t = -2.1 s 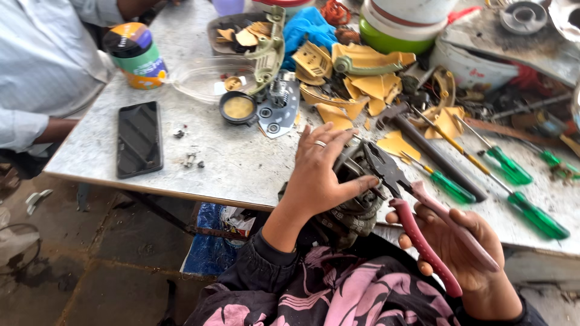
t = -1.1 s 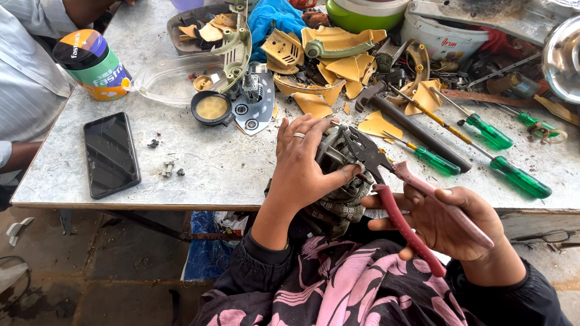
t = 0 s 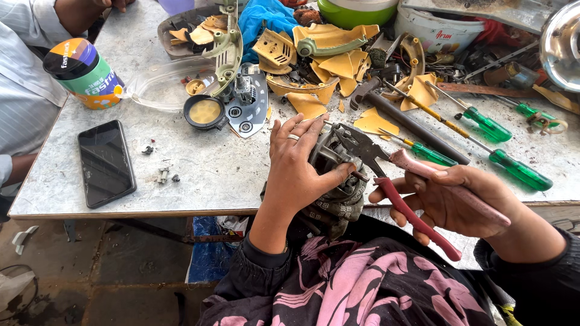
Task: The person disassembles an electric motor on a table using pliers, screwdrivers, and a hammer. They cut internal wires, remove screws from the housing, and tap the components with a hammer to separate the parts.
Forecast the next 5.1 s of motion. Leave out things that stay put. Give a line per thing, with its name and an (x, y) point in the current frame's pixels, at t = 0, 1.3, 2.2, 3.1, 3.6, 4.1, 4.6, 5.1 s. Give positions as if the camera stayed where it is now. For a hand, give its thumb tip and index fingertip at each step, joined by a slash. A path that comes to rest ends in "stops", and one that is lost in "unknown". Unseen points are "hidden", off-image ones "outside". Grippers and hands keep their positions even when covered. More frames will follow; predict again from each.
red-handled pliers: (408, 181) (390, 150) (394, 161) stops
small green-handled screwdriver: (420, 149) (420, 149) (420, 149) (396, 155) (440, 166) (304, 273) (287, 287) (303, 283)
electric motor with wires: (332, 161) (338, 161) (341, 165) (339, 155) (346, 148) (337, 150) stops
left hand: (354, 168)/(323, 117) (354, 171)/(330, 125) (361, 168)/(327, 137) (359, 168)/(333, 132) (364, 161)/(340, 125) stops
right hand: (439, 172)/(389, 170) (401, 162)/(405, 143) (442, 160)/(445, 151) (413, 164)/(398, 157) (439, 176)/(419, 168) (326, 269)/(305, 254) (300, 291)/(287, 275) (315, 288)/(300, 268)

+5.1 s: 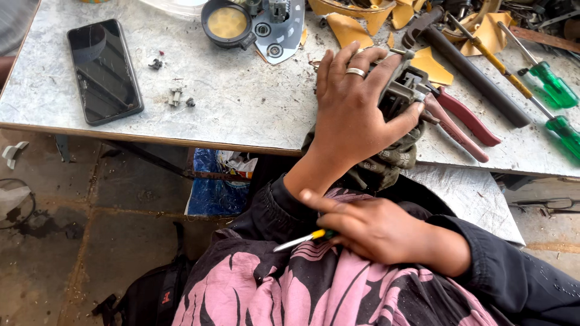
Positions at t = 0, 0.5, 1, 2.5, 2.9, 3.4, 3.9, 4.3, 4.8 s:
small green-handled screwdriver: (320, 234) (439, 128) (445, 110) (449, 95) (483, 82) (475, 101) stops
electric motor with wires: (395, 91) (393, 101) (394, 103) (395, 99) (392, 96) (379, 91) (380, 101) (377, 105) (389, 109)
olive patterned cloth: (388, 158) (388, 158) (388, 158) (388, 158) (388, 158) (388, 158) (381, 155) (387, 164) (370, 165)
left hand: (416, 107)/(397, 57) (413, 112)/(393, 66) (412, 118)/(394, 71) (411, 117)/(390, 64) (411, 114)/(388, 62) (394, 106)/(336, 37) (366, 95)/(329, 69) (405, 94)/(360, 61) (400, 144)/(338, 60)
right hand: (336, 241)/(323, 219) (454, 149)/(444, 126) (463, 121)/(449, 105) (461, 122)/(451, 80) (484, 94)/(480, 73) (443, 133)/(452, 99) (399, 167)/(435, 106) (382, 165)/(412, 125) (397, 196)/(435, 125)

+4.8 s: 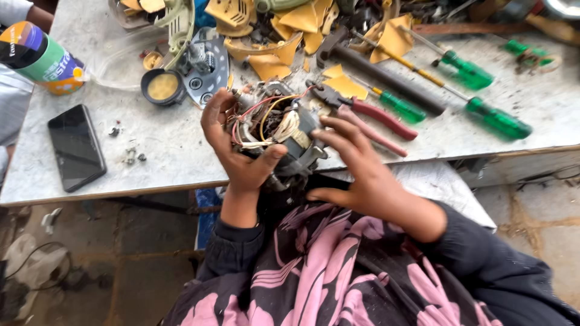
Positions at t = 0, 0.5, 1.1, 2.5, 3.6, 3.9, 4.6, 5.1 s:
dark claw hammer: (381, 76) (381, 76) (381, 76) (456, 59) (476, 161) (511, 157) outside (542, 159)
electric motor with wires: (275, 129) (287, 135) (297, 137) (298, 138) (326, 137) (325, 136) (326, 128) (332, 132)
left hand: (284, 155)/(221, 100) (286, 154)/(229, 88) (309, 162)/(280, 100) (311, 164)/(291, 102) (343, 163)/(328, 116) (341, 161)/(326, 113) (342, 150)/(325, 105) (347, 154)/(331, 111)
right hand: (313, 199)/(318, 134) (296, 184)/(314, 103) (343, 190)/(349, 127) (437, 100)/(431, 87) (476, 234)/(474, 204) (484, 240)/(481, 201) outside/(579, 243) (479, 239)/(481, 189)

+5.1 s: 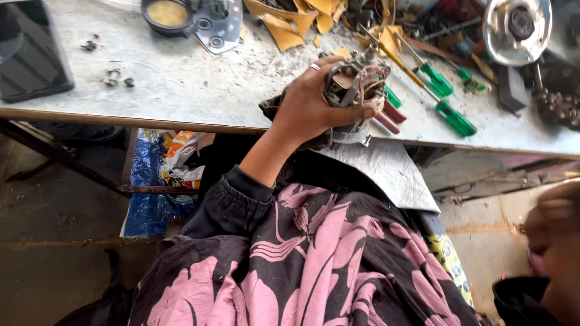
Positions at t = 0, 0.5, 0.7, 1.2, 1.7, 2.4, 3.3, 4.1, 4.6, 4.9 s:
dark claw hammer: (499, 156) (447, 164) (427, 166) (472, 170) (480, 158) (494, 140) (403, 144) (392, 150) (414, 149) (400, 153)
left hand: (370, 119)/(354, 79) (368, 120)/(354, 79) (373, 127)/(356, 78) (372, 115)/(355, 78) (371, 120)/(357, 82) (370, 125)/(356, 85) (369, 108)/(347, 74) (370, 107)/(344, 67) (366, 118)/(351, 85) (364, 118)/(353, 82)
right hand: (459, 211)/(464, 169) (510, 207)/(510, 172) (443, 216)/(448, 185) (473, 220)/(479, 181) (498, 219)/(506, 180) (478, 184)/(495, 151) (388, 176)/(402, 161) (372, 178)/(389, 163) (400, 182)/(411, 147) (388, 188)/(393, 162)

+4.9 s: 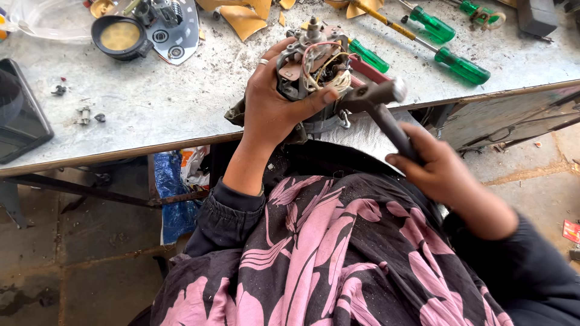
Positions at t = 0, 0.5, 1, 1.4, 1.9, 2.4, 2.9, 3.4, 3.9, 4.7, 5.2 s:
dark claw hammer: (388, 125) (370, 142) (365, 126) (385, 120) (357, 142) (341, 142) (361, 116) (355, 126) (353, 118) (352, 125) (339, 129)
electric motor with wires: (314, 76) (305, 74) (297, 72) (294, 68) (293, 70) (292, 73) (286, 65) (288, 73) (284, 71) (287, 65) (289, 70)
left hand: (336, 98)/(318, 60) (318, 83)/(305, 49) (304, 72)/(292, 47) (299, 64)/(286, 44) (292, 69)/(287, 52) (280, 60)/(280, 47) (273, 53)/(273, 41) (280, 57)/(278, 53) (258, 55)/(261, 80) (247, 44)/(263, 58) (251, 38)/(269, 60)
right hand: (389, 162)/(390, 132) (356, 157)/(362, 154) (346, 154)/(353, 149) (387, 149)/(386, 153) (341, 150)/(347, 142) (314, 160)/(323, 153) (359, 147)/(361, 158) (337, 149)/(343, 156) (348, 157)/(348, 167) (345, 144)/(343, 166) (325, 157)/(326, 170)

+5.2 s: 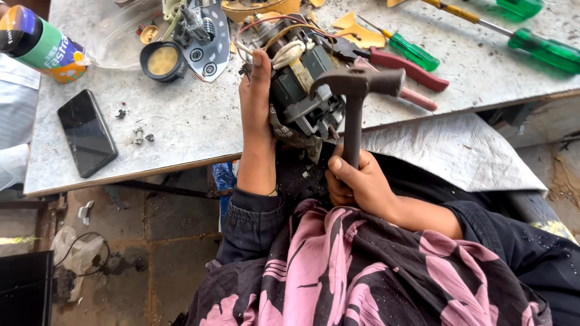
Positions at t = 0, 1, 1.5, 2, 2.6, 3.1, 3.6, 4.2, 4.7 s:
dark claw hammer: (353, 131) (351, 125) (358, 126) (389, 138) (427, 125) (428, 157) (430, 177) (413, 168) (404, 185)
electric motor with wires: (297, 77) (297, 87) (299, 86) (297, 86) (296, 84) (315, 93) (349, 100) (353, 107) (350, 112)
olive patterned cloth: (295, 138) (295, 138) (295, 138) (295, 138) (295, 138) (252, 91) (290, 83) (288, 83) (285, 86)
left hand: (254, 53)/(280, 68) (255, 67)/(271, 82) (262, 66)/(271, 89) (272, 74)/(281, 86) (279, 74)/(280, 56) (349, 122)/(313, 65) (387, 147)/(364, 81) (389, 152)/(369, 88) (381, 146)/(361, 93)
right hand: (337, 161)/(341, 172) (356, 151)/(352, 178) (346, 159)/(349, 175) (363, 162)/(373, 150) (418, 151)/(427, 132) (432, 175)/(431, 142) (451, 189)/(434, 173) (435, 176)/(402, 164) (424, 189)/(401, 183)

